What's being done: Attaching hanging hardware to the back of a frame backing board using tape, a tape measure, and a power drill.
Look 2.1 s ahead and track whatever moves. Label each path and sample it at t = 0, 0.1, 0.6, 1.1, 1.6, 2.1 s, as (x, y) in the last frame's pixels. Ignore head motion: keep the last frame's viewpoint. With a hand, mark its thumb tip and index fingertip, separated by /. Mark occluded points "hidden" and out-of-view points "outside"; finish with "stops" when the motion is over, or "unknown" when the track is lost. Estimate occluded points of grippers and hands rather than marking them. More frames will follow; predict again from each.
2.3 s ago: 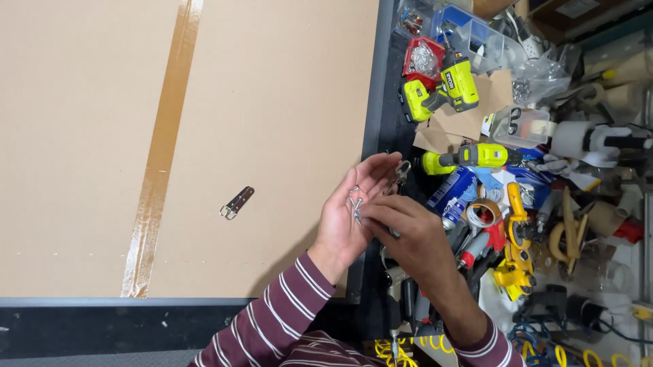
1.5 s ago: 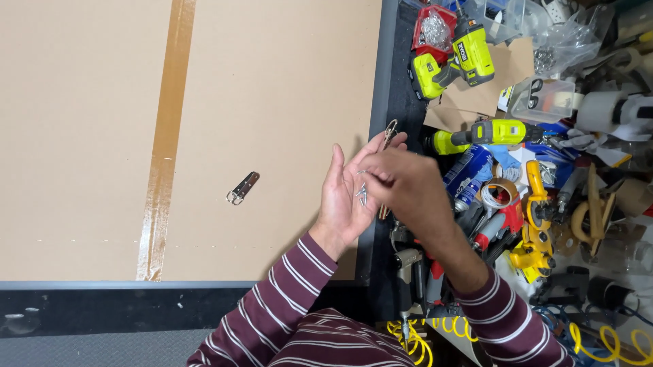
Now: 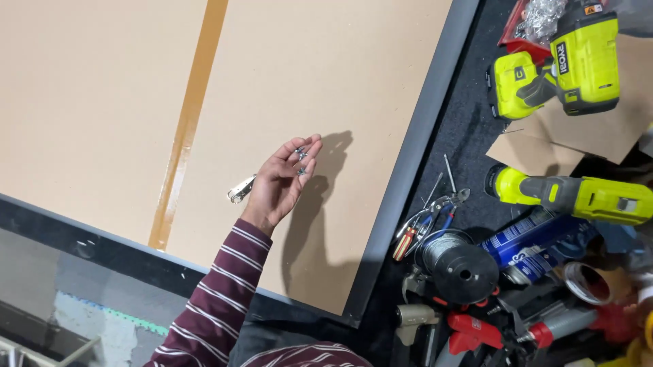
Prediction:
bunch of small screws: (301, 160) (301, 162) (303, 187) (309, 191) (311, 189) (323, 168)
left hand: (295, 177)/(307, 141) (298, 183)/(303, 145) (293, 189)/(315, 160) (302, 189)/(324, 166) (312, 186)/(329, 174) (298, 183)/(318, 172)
right hand: (606, 256)/(605, 244) (596, 263)/(600, 248) (310, 205)/(299, 186) (311, 195)/(301, 178) (313, 191)/(303, 177) (323, 172)/(320, 164)

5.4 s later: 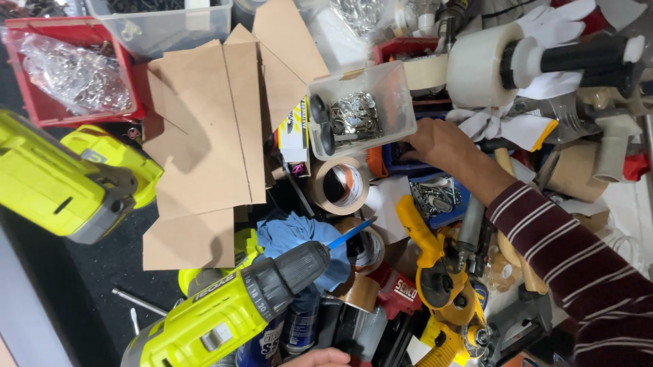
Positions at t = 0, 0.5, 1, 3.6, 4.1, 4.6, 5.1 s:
green Ryobi impact driver: (66, 178) (66, 178) (66, 178) outside hidden outside outside
right hand: (393, 154)/(407, 144) (390, 151)/(387, 136) unknown

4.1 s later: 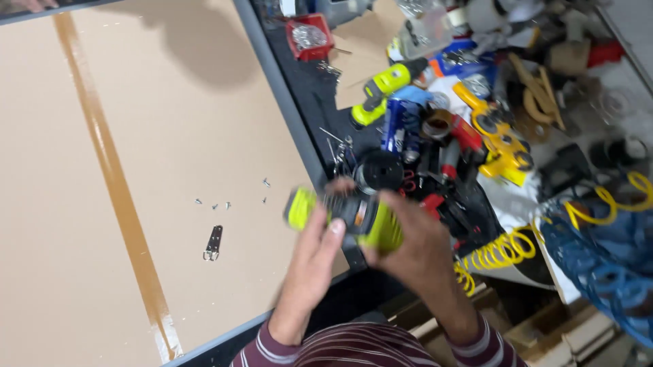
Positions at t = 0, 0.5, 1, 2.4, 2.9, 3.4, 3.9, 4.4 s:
green Ryobi impact driver: (352, 216) (397, 348) (380, 362) hidden hidden (308, 314) outside outside
long steel driver bit: (332, 135) (332, 135) (332, 135) (332, 135) (332, 135) (332, 135) (322, 104) outside
left hand: (340, 221)/(350, 191) (400, 316)/(414, 326) (392, 310)/(400, 326) unknown
right hand: (363, 243)/(381, 195) (395, 362)/(424, 330) outside/(403, 340) (444, 99)/(439, 100) (473, 65)/(480, 75) (341, 139)/(335, 133) (331, 108)/(327, 110) outside

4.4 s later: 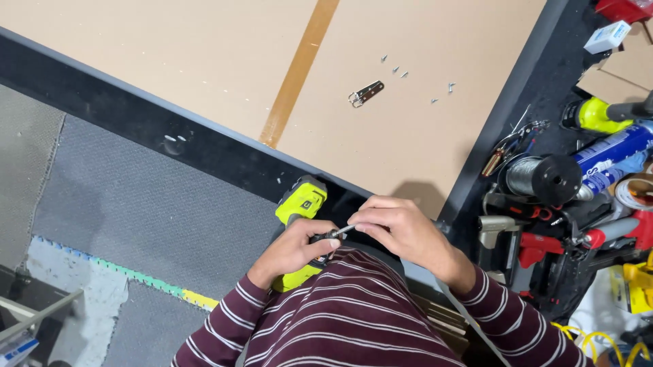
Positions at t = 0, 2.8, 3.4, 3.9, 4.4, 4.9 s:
green Ryobi impact driver: (302, 234) (620, 44) (579, 72) stops
blue tape measure: hidden hidden (280, 306) (356, 240) (424, 206) (474, 200)
left hand: (339, 242)/(337, 251) (307, 299)/(303, 285) (301, 330)/(274, 304) (323, 243)/(324, 232) (258, 140)/(257, 136) (196, 88)/(198, 85)
right hand: (356, 221)/(345, 224) (614, 38)/outside (405, 183)/(397, 174) (353, 255)/(339, 221) (420, 211)/(411, 196) (478, 206)/(463, 196)

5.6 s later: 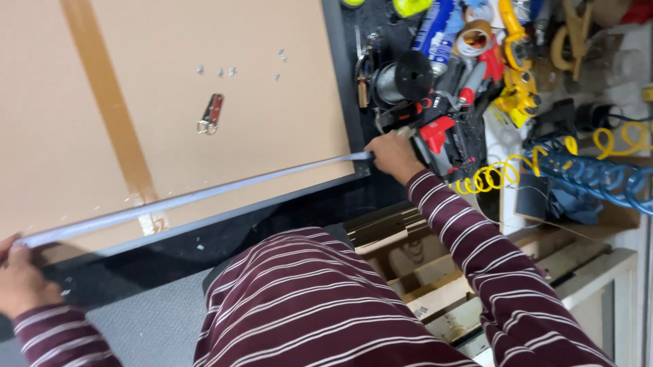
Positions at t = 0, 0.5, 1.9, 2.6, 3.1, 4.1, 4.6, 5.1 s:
blue tape measure: (371, 155) (397, 166) (380, 144) (378, 144) (379, 143) (377, 142) (370, 137) (363, 133)
left hand: (19, 245)/(15, 237) (77, 219)/(74, 215) (10, 242)/(8, 235) (64, 225)/(59, 221) (81, 221)/(78, 217) (69, 220)/(71, 220) (80, 209)/(78, 203) (75, 191)/(74, 197)
right hand: (381, 155)/(367, 156) (397, 177)/(384, 159) (385, 147)/(367, 143) stops

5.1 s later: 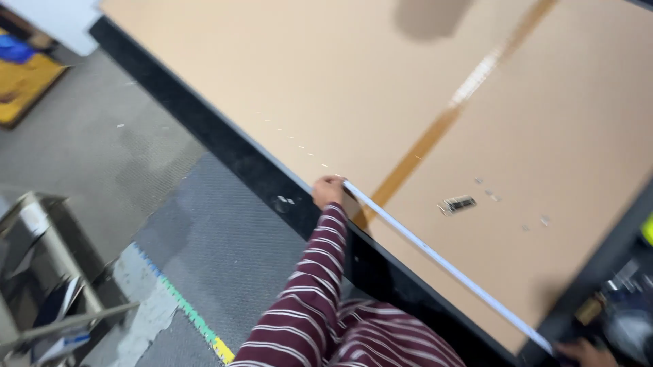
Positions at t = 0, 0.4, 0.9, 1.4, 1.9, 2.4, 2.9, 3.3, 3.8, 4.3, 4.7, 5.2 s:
blue tape measure: (559, 352) outside outside (573, 363) (575, 364) (575, 366) (572, 363) (571, 363) outside (569, 365) stops
left hand: (341, 178)/(337, 179) (339, 180)/(333, 187) (343, 181)/(341, 187) (339, 179)/(333, 180) (341, 183)/(343, 186) (340, 184)/(340, 188) (340, 181)/(344, 185) (341, 181)/(341, 186) (327, 200)/(328, 206) (336, 228)/(340, 237) (320, 186)/(320, 193) (329, 186)/(325, 191)
right hand: (565, 360)/(551, 338) outside/(546, 354) outside/(548, 353) outside/(548, 355) outside/(552, 352) outside/(555, 355) outside/(557, 352) outside/(555, 351) outside/(567, 357) outside/(545, 346) (563, 365)/(544, 348) outside/(546, 355)

